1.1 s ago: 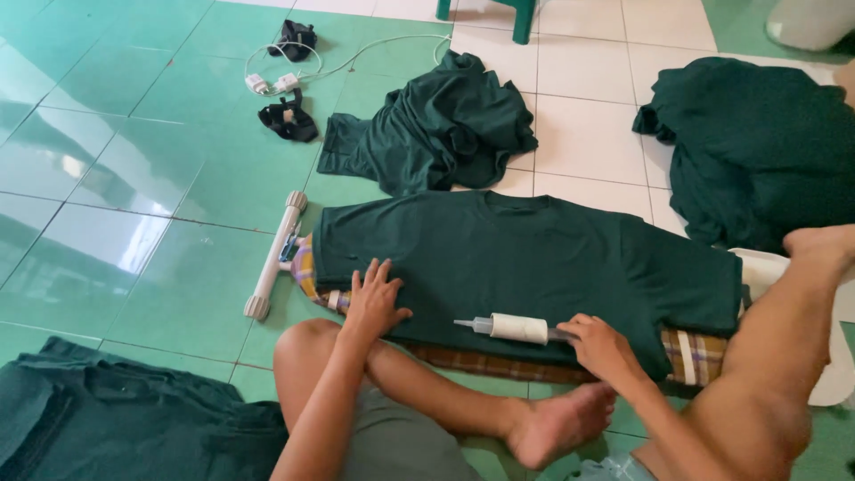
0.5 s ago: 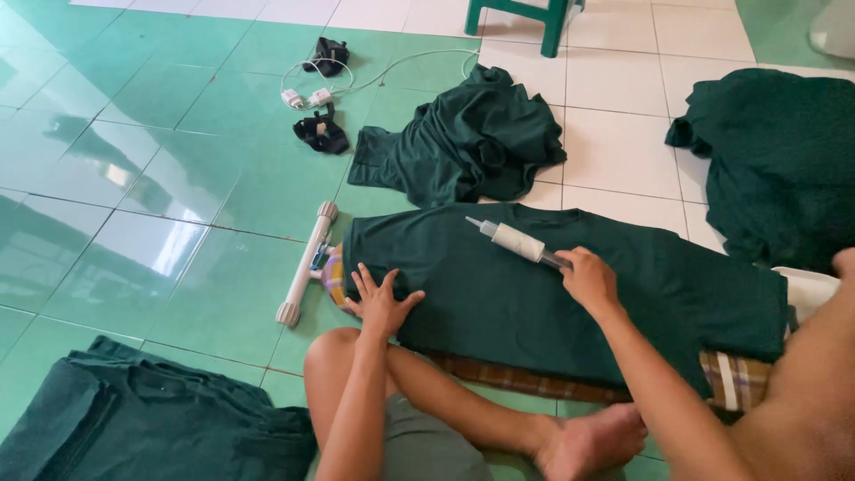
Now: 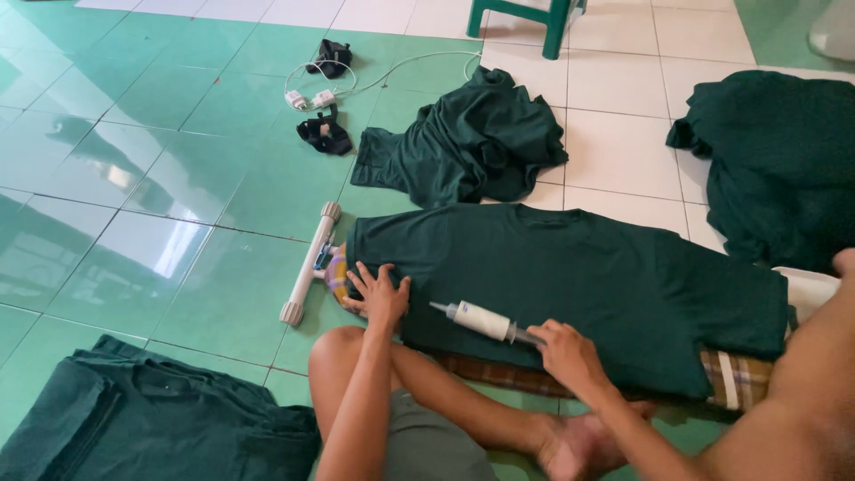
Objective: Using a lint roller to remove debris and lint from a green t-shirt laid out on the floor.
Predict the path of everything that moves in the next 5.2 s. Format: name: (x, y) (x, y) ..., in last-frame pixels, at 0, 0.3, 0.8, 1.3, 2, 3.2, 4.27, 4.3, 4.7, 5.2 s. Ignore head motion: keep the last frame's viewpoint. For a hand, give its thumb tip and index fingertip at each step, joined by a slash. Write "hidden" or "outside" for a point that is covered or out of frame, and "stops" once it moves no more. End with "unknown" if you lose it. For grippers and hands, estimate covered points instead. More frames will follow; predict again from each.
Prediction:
white lint roller with gray handle: (489, 323) (488, 300) (470, 274) (467, 345) (625, 315) (672, 263) (700, 289) (707, 288) (761, 302) (599, 279)
left hand: (408, 280)/(391, 269) (416, 282)/(384, 263) (392, 267)/(384, 264) (381, 265)/(383, 267) (451, 311)/(423, 276) (439, 294)/(409, 270) (435, 289)/(397, 268) stops
right hand: (542, 344)/(529, 333) (536, 329)/(525, 316) (517, 298)/(507, 286) (534, 361)/(518, 350) (678, 343)/(660, 328) (668, 307)/(670, 298) (688, 330)/(692, 321) (692, 330)/(697, 320) (691, 322)/(700, 311) (616, 331)/(619, 314)

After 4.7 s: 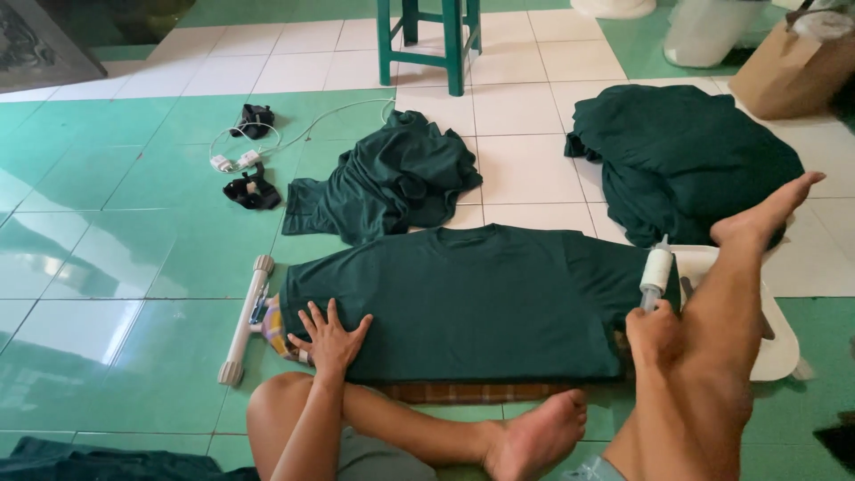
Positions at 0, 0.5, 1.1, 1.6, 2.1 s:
white lint roller with gray handle: (655, 277) (518, 282) (551, 277) (522, 274) (473, 300)
left hand: (370, 316)/(332, 303) (371, 320)/(331, 304) (369, 320)/(329, 303) (360, 326)/(361, 299) (375, 327)/(361, 300)
right hand: (605, 306)/(611, 295) (540, 326)/(541, 310) (553, 322)/(562, 307) (527, 321)/(535, 305) (485, 346)/(492, 322)

